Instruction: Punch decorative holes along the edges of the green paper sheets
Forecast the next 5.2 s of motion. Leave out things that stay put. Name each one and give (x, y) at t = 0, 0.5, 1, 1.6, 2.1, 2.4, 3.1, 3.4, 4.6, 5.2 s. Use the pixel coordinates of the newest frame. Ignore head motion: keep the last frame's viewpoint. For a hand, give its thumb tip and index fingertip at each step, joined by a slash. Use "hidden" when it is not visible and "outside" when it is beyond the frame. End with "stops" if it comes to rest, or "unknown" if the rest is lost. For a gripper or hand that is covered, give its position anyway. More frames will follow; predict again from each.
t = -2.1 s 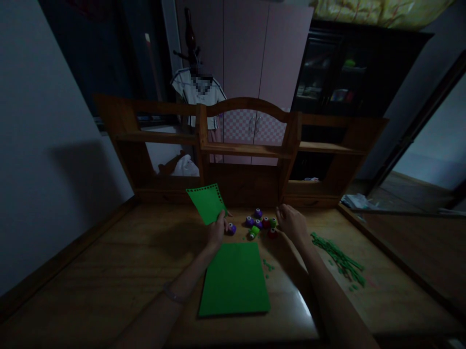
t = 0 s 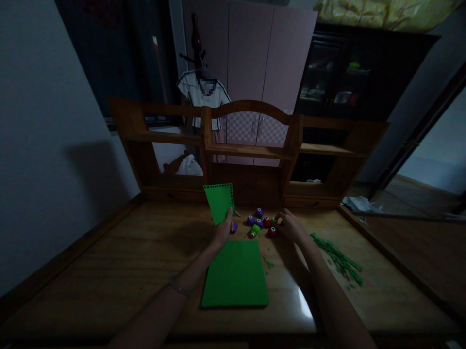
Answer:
small green paper sheet with punched edges: (219, 202) (220, 202) (220, 202) (199, 202) (195, 202) (192, 202) (191, 205) (191, 205) (191, 204) (209, 199)
purple craft punch: (259, 222) (259, 222) (259, 222) (259, 222) (259, 222) (259, 222) (259, 222) (259, 222) (259, 222) (264, 209)
left hand: (232, 210)/(233, 228) (232, 210)/(233, 228) (234, 210)/(235, 227) (213, 205)/(222, 213) unknown
right hand: (275, 224)/(277, 221) (274, 224)/(277, 221) (275, 224)/(277, 221) (276, 224)/(277, 213) (278, 218)/(279, 209) (274, 219)/(273, 212) (287, 213)/(288, 215) (287, 213)/(287, 216) (267, 221)/(267, 216) (262, 214)/(264, 209)

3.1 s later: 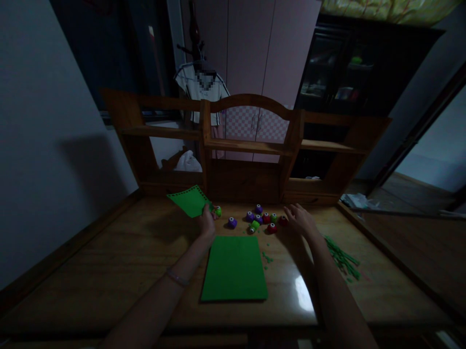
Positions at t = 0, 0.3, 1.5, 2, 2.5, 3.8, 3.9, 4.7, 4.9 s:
small green paper sheet with punched edges: (190, 201) (190, 201) (190, 200) (208, 195) (235, 195) (236, 197) (236, 196) stops
purple craft punch: (258, 219) (258, 219) (258, 219) (263, 205) (256, 211) (249, 213) stops
left hand: (209, 204)/(212, 211) (209, 204)/(212, 210) (208, 204)/(210, 208) (223, 202)/(227, 216) (240, 208)/(242, 212) (239, 210)/(243, 208) (239, 210)/(243, 207) (243, 212)/(244, 223) (244, 211)/(245, 226)
right hand: (286, 209)/(287, 212) (286, 209)/(287, 212) (266, 217)/(266, 212) (262, 210)/(263, 205) (255, 215)/(258, 209) (252, 216)/(252, 210) (251, 217)/(250, 212) (246, 222)/(248, 219) (248, 221)/(249, 218)

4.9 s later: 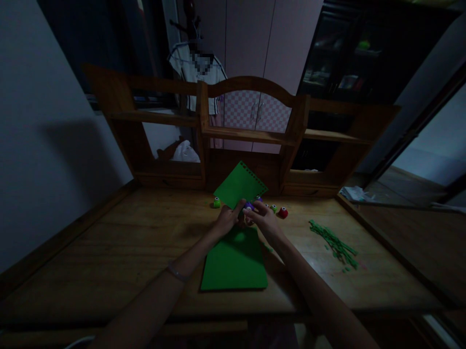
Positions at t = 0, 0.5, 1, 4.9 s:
left hand: (244, 202)/(245, 217) (244, 204)/(247, 214) (246, 205)/(246, 219) (244, 203)/(246, 206)

